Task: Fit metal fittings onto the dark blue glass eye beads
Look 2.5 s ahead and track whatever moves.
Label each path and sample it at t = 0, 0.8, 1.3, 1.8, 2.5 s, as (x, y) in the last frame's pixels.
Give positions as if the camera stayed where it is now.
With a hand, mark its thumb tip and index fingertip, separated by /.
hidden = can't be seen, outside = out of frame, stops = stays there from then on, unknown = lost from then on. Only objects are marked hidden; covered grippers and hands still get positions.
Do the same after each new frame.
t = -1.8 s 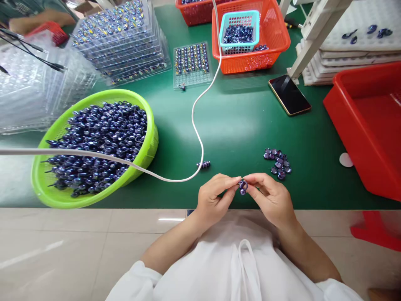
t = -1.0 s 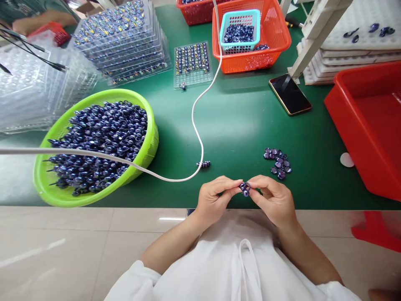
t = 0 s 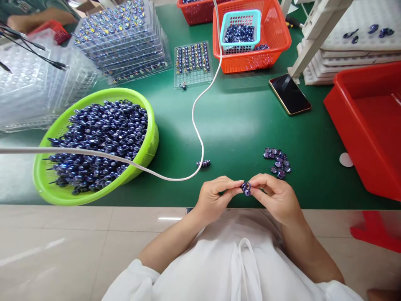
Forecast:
dark blue bead assembly: (246, 189) (240, 190) (242, 186) (241, 191) (240, 195)
left hand: (242, 191)/(248, 184) (238, 189)/(242, 186) (245, 194)/(243, 181) (241, 184)/(237, 183) (250, 205)/(250, 189)
right hand: (249, 189)/(249, 189) (240, 187)/(237, 185) (249, 188)/(242, 183) (245, 191)/(240, 184) (244, 199)/(238, 196)

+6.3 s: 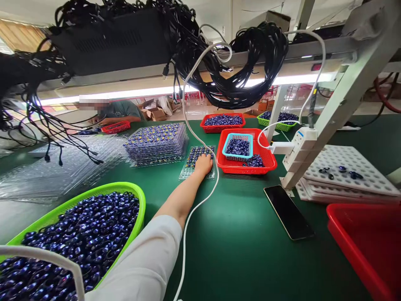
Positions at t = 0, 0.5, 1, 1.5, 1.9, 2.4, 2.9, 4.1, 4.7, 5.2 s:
handful of blue beads with metal fittings: (206, 156) (210, 178) (220, 225) outside outside outside stops

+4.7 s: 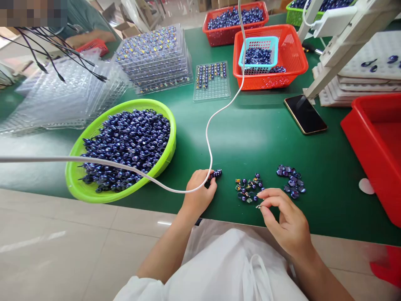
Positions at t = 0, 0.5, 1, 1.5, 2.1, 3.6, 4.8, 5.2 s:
blue bead with metal fitting: (259, 206) (261, 207) (259, 208) (250, 209) (260, 199) (250, 206) (255, 198) (255, 199)
dark blue bead shell: hidden hidden (214, 175) (244, 198) (256, 197) (248, 189) (254, 198) (253, 199)
left hand: (213, 178)/(215, 174) (215, 180)/(218, 174) (214, 176)/(217, 175) (250, 199)/(255, 193) (254, 197)/(261, 199) (245, 194)/(251, 183) (254, 203)/(260, 193) (253, 203)/(262, 197)
right hand: (264, 207)/(264, 210) (268, 207)/(267, 212) (265, 208)/(264, 213) (257, 212)/(254, 215) (265, 200)/(264, 203) (256, 211)/(252, 209) (259, 199)/(260, 204) (258, 200)/(262, 206)

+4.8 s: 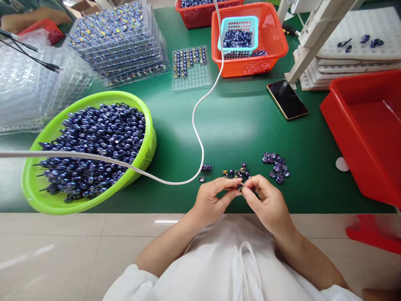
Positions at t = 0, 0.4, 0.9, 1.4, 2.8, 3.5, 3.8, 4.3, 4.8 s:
blue bead with metal fitting: (241, 187) (240, 189) (238, 189) (235, 194) (242, 197) (243, 196) (243, 199) (244, 198) (244, 191)
left hand: (240, 192)/(244, 182) (239, 193)/(246, 186) (237, 187)/(237, 183) (237, 188)/(236, 188) (242, 192)/(244, 187) (242, 195)/(244, 188) (241, 196)/(245, 192) (239, 196)/(243, 194) (243, 188)/(244, 186)
right hand: (245, 188)/(246, 193) (244, 189)/(248, 195) (243, 190)/(241, 183) (245, 197)/(241, 194) (252, 199)/(245, 197) (250, 196)/(245, 192) (249, 197)/(243, 194) (246, 194)/(243, 192) (273, 178)/(269, 174)

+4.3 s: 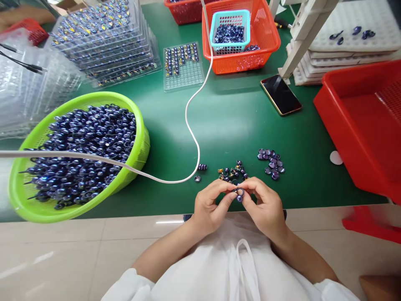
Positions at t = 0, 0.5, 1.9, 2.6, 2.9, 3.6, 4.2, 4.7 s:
blue bead with metal fitting: (239, 196) (239, 189) (241, 189) (241, 195) (239, 188) (240, 199) (217, 206) hidden
dark blue bead shell: (236, 191) (239, 185) (238, 185) (239, 189) (238, 187) (237, 198) (214, 207) hidden
dark blue bead cap: hidden (270, 174) (240, 182) (241, 188) (241, 185) (242, 199) (218, 206) hidden
left hand: (234, 194)/(238, 192) (238, 186)/(239, 183) (235, 191)/(239, 184) (234, 192)/(242, 189) (237, 191)/(237, 191) (247, 210)/(247, 191) (224, 221)/(223, 193) (87, 171)/(47, 155)
right hand: (241, 191)/(238, 190) (268, 174)/(264, 170) (241, 187)/(239, 178) (241, 192)/(238, 186) (244, 191)/(241, 186) (243, 201)/(238, 198) (224, 212)/(212, 200) (255, 178)/(248, 171)

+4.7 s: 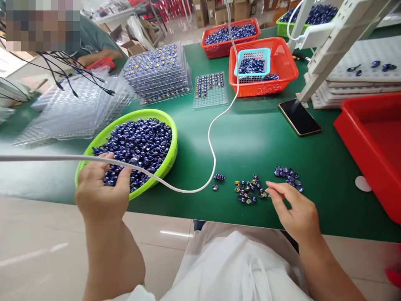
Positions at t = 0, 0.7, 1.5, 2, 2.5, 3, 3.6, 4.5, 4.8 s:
blue bead with metal fitting: hidden (243, 189) (248, 208) (250, 209) (249, 214) (241, 208) (251, 209) (260, 200) (257, 198)
dark blue bead shell: (215, 187) (215, 187) (215, 187) (215, 187) (215, 188) (241, 199) (249, 198) stops
left hand: (135, 169)/(116, 154) (240, 195)/(243, 186) (255, 210)/(252, 206) (251, 214)/(251, 208) (214, 191)/(217, 185) (240, 200)/(243, 198) (256, 207)/(253, 196) stops
right hand: (272, 193)/(266, 186) (250, 190)/(244, 188) (254, 215)/(246, 204) (256, 211)/(250, 206) (256, 215)/(254, 218) (249, 211)/(243, 209) (258, 213)/(254, 212) (264, 201)/(263, 201) (263, 199)/(261, 199)

